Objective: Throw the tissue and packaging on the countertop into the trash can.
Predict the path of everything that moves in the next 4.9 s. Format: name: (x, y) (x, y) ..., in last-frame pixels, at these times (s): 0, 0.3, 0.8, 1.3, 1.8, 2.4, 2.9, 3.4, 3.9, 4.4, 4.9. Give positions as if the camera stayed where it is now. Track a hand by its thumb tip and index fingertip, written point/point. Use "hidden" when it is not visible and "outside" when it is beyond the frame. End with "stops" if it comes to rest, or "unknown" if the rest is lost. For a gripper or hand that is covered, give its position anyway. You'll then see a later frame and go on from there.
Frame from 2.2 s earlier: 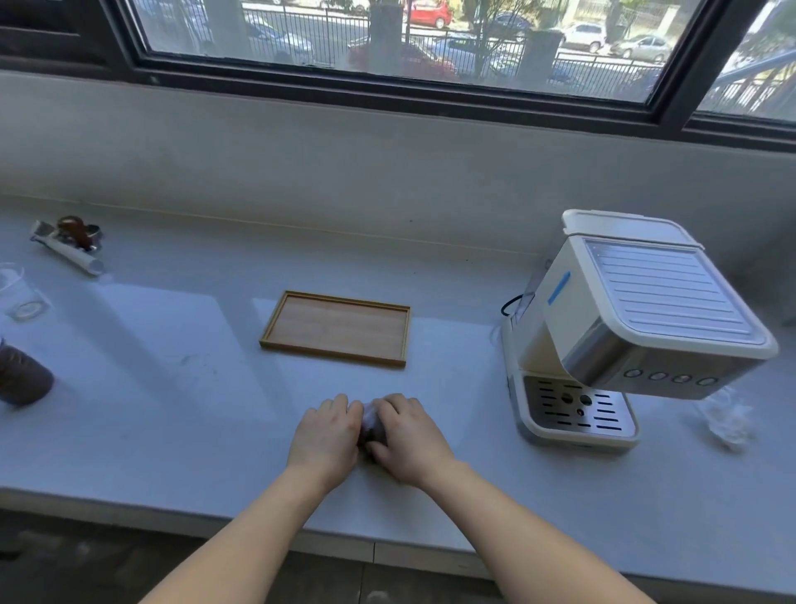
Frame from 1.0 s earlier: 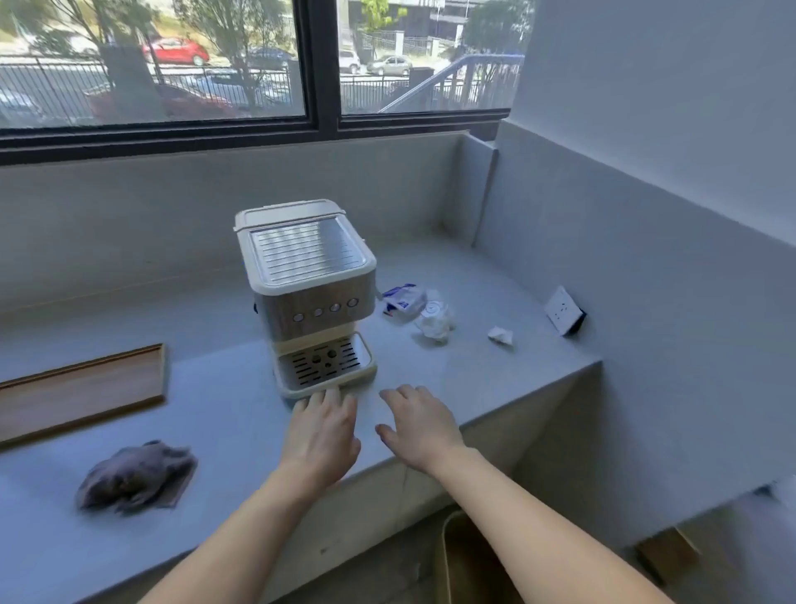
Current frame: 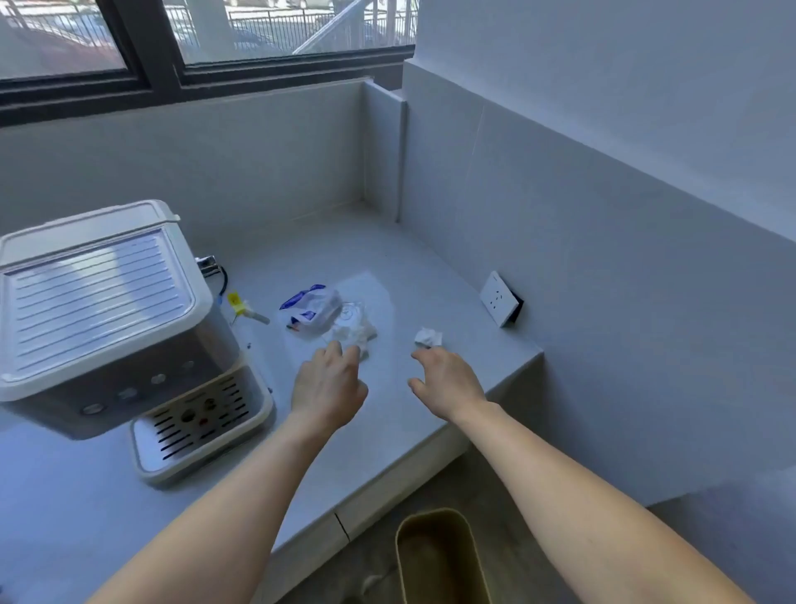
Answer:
large crumpled white tissue: (351, 333) (351, 333) (374, 352) (387, 375) (400, 398) (436, 506) (436, 565) (428, 580) (419, 556) stops
small crumpled white tissue: (428, 338) (421, 337) (425, 347) (427, 361) (445, 389) (481, 497) (472, 556) (456, 582) (450, 577) stops
left hand: (349, 378)/(347, 366) (356, 351)/(362, 321) (359, 357)/(367, 352) (364, 366)/(375, 358) (403, 399)/(410, 389) (454, 515)/(452, 498) (448, 565)/(446, 548) (441, 579)/(437, 557) (435, 571)/(432, 542) (463, 554)/(456, 525) (456, 519)/(447, 474)
right hand: (412, 376)/(417, 356) (424, 343)/(421, 327) (437, 347)/(431, 345) (439, 356)/(434, 358) (458, 387)/(448, 384) (495, 499)/(486, 490) (474, 557)/(470, 544) (463, 576)/(455, 569) (459, 554)/(457, 539) (478, 531)/(474, 505) (486, 477)/(480, 446)

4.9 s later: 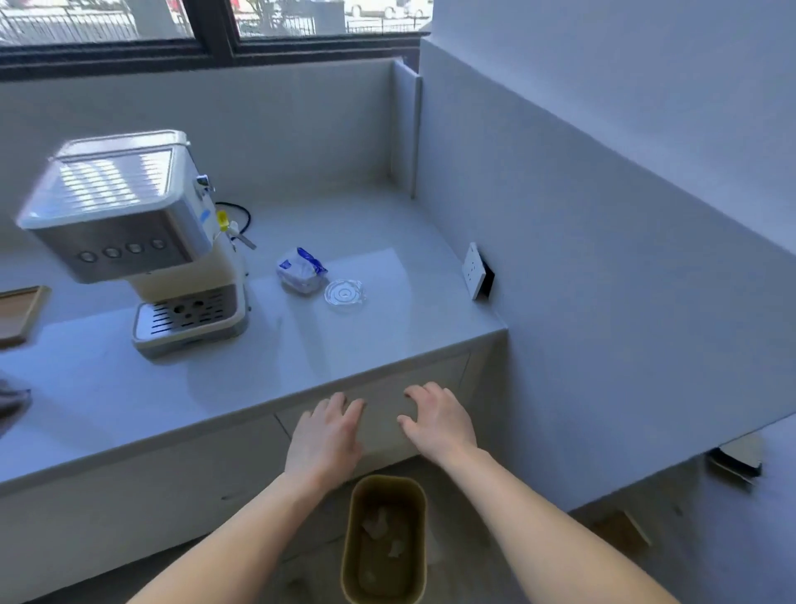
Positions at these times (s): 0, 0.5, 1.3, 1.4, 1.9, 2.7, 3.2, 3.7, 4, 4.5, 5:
blue and white plastic packaging: (301, 270) (301, 270) (310, 271) (312, 273) (321, 281) (357, 378) (356, 491) (367, 536) (368, 527) (380, 542) (380, 542)
clear round plastic lid: (343, 293) (343, 293) (342, 300) (346, 299) (357, 304) (393, 384) (397, 486) (397, 537) (392, 525) hidden hidden
left hand: (356, 435)/(362, 399) (304, 348)/(308, 320) (314, 284)/(317, 266) (312, 284)/(317, 271) (314, 291)/(321, 275) (362, 410)/(365, 377) (361, 513)/(362, 484) (366, 543)/(377, 517) (371, 540)/(384, 511) (370, 523)/(374, 498) (365, 515)/(366, 489)
right hand: (398, 412)/(405, 388) (365, 331)/(369, 311) (329, 307)/(348, 273) (334, 305)/(350, 278) (348, 307)/(364, 286) (387, 399)/(399, 354) (389, 499)/(405, 453) (395, 555)/(398, 512) (392, 537)/(396, 505) (394, 519)/(396, 497) (384, 505)/(389, 480)

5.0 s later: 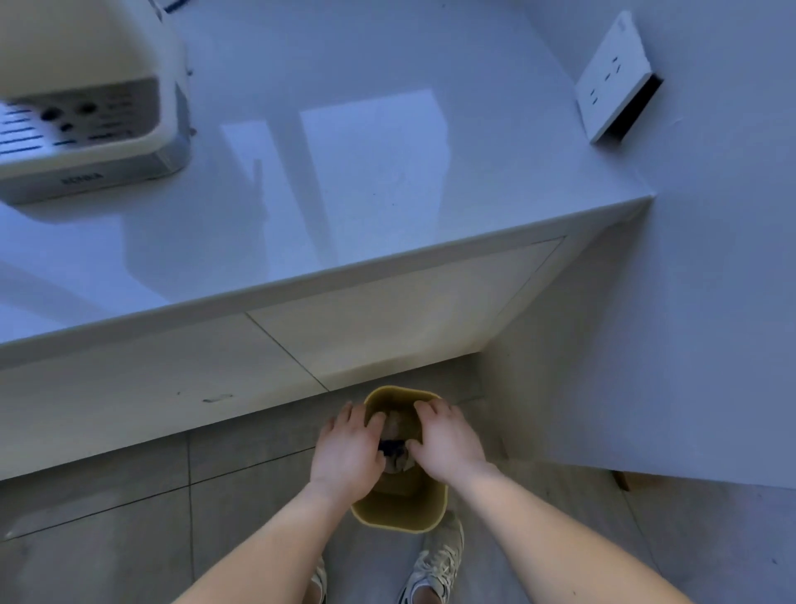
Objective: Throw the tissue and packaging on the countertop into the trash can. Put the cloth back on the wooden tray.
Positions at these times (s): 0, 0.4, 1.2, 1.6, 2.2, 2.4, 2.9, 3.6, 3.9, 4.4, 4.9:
left hand: (380, 449)/(383, 415) (349, 426)/(339, 373) outside outside outside outside outside outside outside outside outside
right hand: (406, 437)/(412, 405) (387, 407)/(401, 353) outside outside outside outside outside outside outside outside outside

